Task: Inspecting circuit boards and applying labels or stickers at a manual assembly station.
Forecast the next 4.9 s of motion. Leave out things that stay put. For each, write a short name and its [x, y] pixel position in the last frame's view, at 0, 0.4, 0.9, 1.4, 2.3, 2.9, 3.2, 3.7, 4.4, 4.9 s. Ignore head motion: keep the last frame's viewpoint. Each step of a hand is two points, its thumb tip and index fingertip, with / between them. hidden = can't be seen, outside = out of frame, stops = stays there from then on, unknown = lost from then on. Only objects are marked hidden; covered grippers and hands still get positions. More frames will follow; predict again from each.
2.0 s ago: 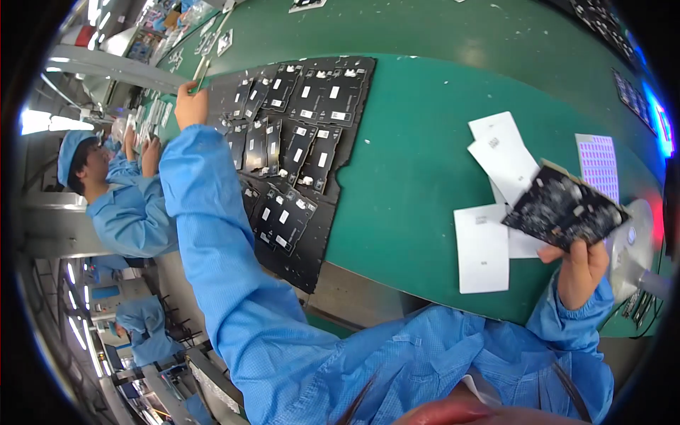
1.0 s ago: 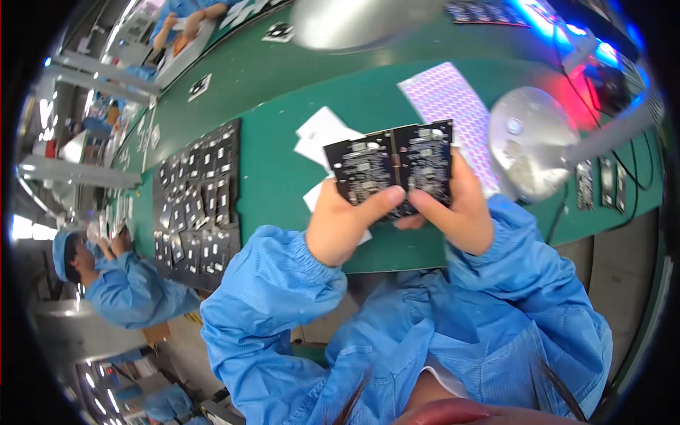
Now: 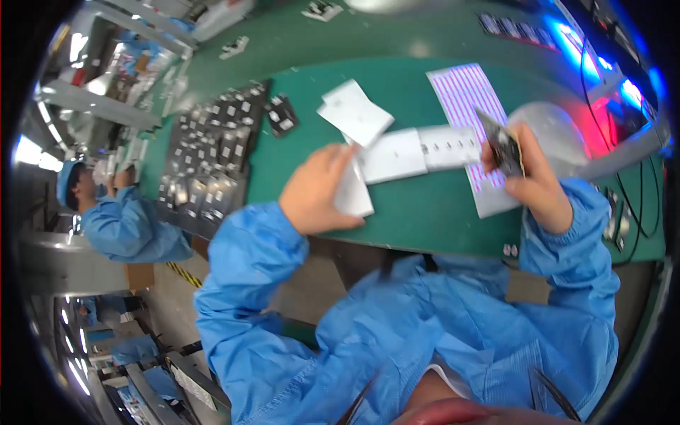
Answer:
black circuit board with white labels: [501, 143] [449, 117] [462, 92] [432, 111] [454, 133] [443, 146] [445, 148] [456, 151] [452, 161] [448, 146]
white plastic housing: [354, 191] [346, 103] [382, 93] [408, 117] [421, 129] [432, 140] [432, 143] [448, 145] [449, 153] [443, 138]
left hand: [359, 220]/[356, 147] [307, 70]/[385, 81] [347, 79]/[401, 74] [445, 131]/[455, 119] [443, 144]/[461, 128] [456, 178]/[465, 141] [456, 181]/[464, 139] [451, 179]/[463, 134] [446, 183]/[451, 150] [444, 170]/[452, 134]
right hand: [508, 187]/[507, 156] [466, 157]/[482, 141] [467, 131]/[480, 114] [465, 155]/[453, 125] [459, 185]/[449, 100] [456, 207]/[435, 153] [454, 206]/[436, 161] [461, 163]/[454, 112] [468, 147]/[450, 130] [473, 142]/[450, 114]

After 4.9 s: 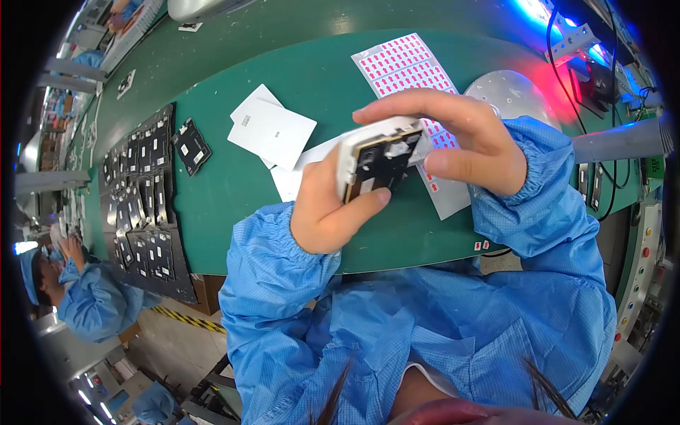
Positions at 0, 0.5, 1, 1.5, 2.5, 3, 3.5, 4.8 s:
black circuit board with white labels: [382, 165] [383, 171] [380, 128] [382, 126] [363, 113] [387, 144] hidden hidden
white plastic housing: [374, 154] [376, 160] [376, 124] [378, 124] [361, 111] [383, 130] [392, 138] [429, 112]
left hand: [382, 192]/[386, 138] [379, 193]/[377, 140] [381, 160]/[361, 106] [383, 158]/[362, 107] [380, 146]/[358, 102] [339, 144]/[340, 120] [370, 165]/[380, 142] [381, 168]/[389, 157]
right hand: [417, 162]/[379, 123] [419, 142]/[389, 122] [413, 122]/[399, 57] [408, 139]/[402, 58] [400, 142]/[389, 57] [427, 133]/[395, 108] [403, 162]/[433, 175] [435, 181]/[462, 194]

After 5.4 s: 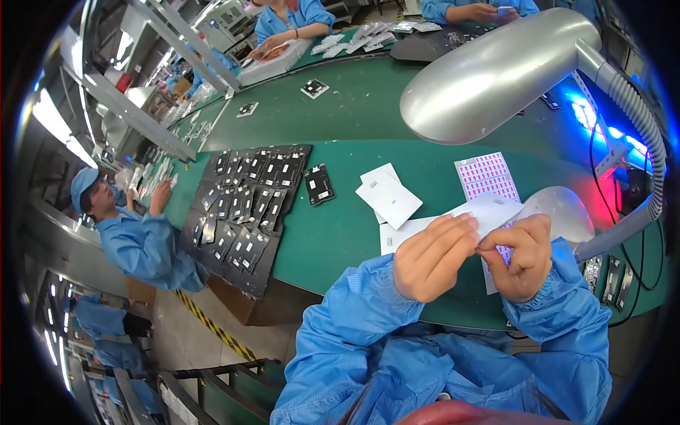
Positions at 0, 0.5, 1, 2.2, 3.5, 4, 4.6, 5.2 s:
white plastic housing: [483, 216] [460, 193] hidden hidden hidden hidden hidden hidden
panel of black circuit boards: hidden hidden [506, 98] [505, 95] [540, 115] [550, 113] [596, 139] [607, 131]
left hand: [465, 239]/[470, 231] [433, 194]/[437, 182] [346, 101]/[332, 104] [429, 96]/[433, 70] [518, 144]/[522, 143] [533, 145]/[537, 144] [517, 139]/[521, 135] [512, 151]/[511, 139]
right hand: [483, 247]/[509, 261] [482, 222]/[494, 212] [465, 239]/[465, 222] [427, 307]/[414, 291] [432, 298]/[420, 283] [430, 299]/[416, 283] [449, 303]/[439, 289] [492, 294]/[485, 283]

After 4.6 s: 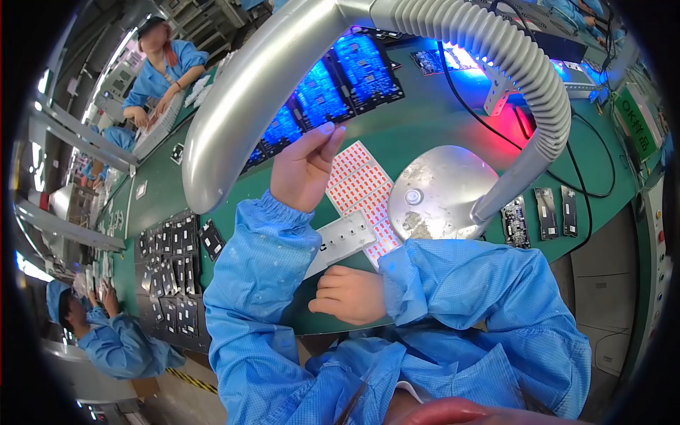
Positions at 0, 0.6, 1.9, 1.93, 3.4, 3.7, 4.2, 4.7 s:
panel of black circuit boards: [324, 98] [342, 69] [307, 167] [308, 169] [357, 176] [359, 187] [369, 193] [352, 194]
left hand: [320, 129]/[323, 122] [326, 142]/[325, 129] [348, 203]/[342, 182] [348, 204]/[340, 182] [325, 212]/[295, 190] [327, 213]/[295, 199] [334, 218]/[298, 197] [312, 213]/[298, 201]
right hand: [337, 314]/[313, 307] [371, 296]/[350, 291] [394, 162]/[376, 157] [394, 159]/[376, 156] [423, 167]/[412, 130] [411, 163]/[411, 137] [418, 169]/[418, 138] [405, 171]/[408, 144]

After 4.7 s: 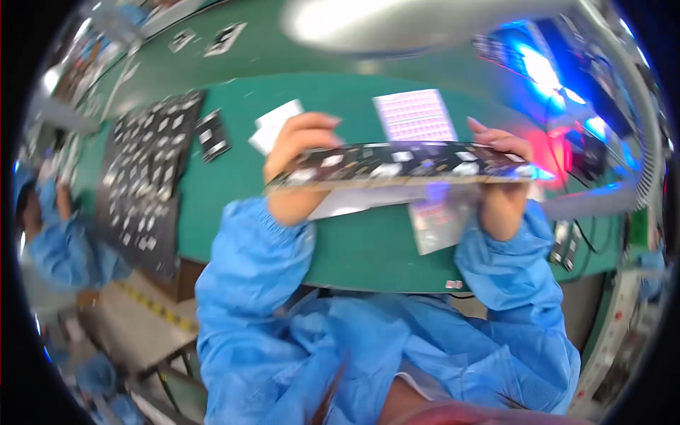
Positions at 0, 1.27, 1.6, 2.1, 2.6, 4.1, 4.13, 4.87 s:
panel of black circuit boards: [409, 166] [394, 135] [430, 118] [402, 141] [366, 191] [446, 168] [451, 153] [332, 21]
single black circuit board: hidden [82, 207] [102, 219] hidden hidden hidden hidden hidden
silver gooseneck desk lamp: [393, 21] [393, 21] [393, 21] [393, 21] [393, 21] outside outside outside
left hand: [343, 164]/[334, 143] [95, 211]/[95, 209] [106, 219]/[105, 230] [101, 162]/[95, 157] [330, 220]/[334, 199] outside outside/[401, 1] [284, 65]/[287, 59]
right hand: [483, 172]/[495, 143] [455, 166]/[447, 140] [483, 158]/[479, 130] [457, 188]/[455, 153] [430, 235]/[424, 213] [474, 212]/[473, 179] [480, 198]/[478, 164] [322, 40]/[334, 33]

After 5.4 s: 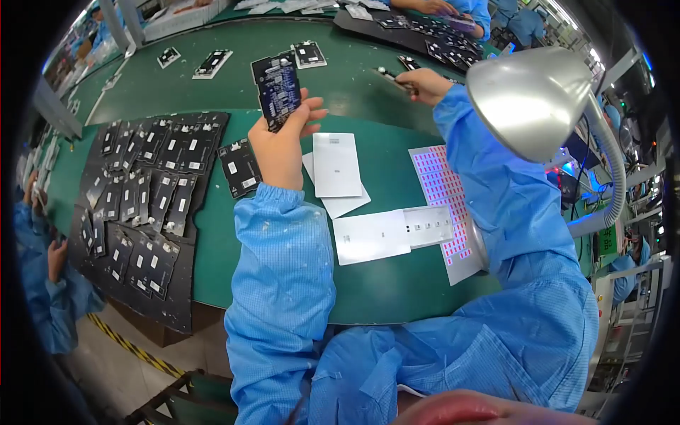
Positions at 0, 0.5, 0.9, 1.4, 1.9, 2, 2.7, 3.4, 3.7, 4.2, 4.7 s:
single black circuit board: [277, 90] [250, 128] [253, 106] [281, 81] [372, 23] [376, 22] hidden hidden hidden hidden hidden
black circuit board with white labels: [409, 64] [409, 64] [409, 64] [409, 64] [409, 64] [409, 64] [409, 64] [377, 21] [395, 23] hidden hidden
left hand: [303, 105]/[302, 95] [305, 120]/[303, 110] [282, 114]/[280, 103] [290, 112]/[301, 98] [302, 121]/[315, 108] [305, 122]/[318, 111] [319, 120]/[332, 117] [304, 123]/[316, 121] [321, 117]/[331, 116] [304, 126]/[314, 125] [313, 123]/[323, 123]
right hand: [400, 83]/[399, 84] [397, 52]/[401, 45] [311, 112]/[307, 97] [316, 69]/[323, 69] [385, 19]/[380, 31] [395, 30]/[392, 41] [436, 55]/[430, 57] [370, 34]/[384, 24] [427, 39]/[429, 40] [445, 85]/[436, 69] [439, 97]/[437, 59]

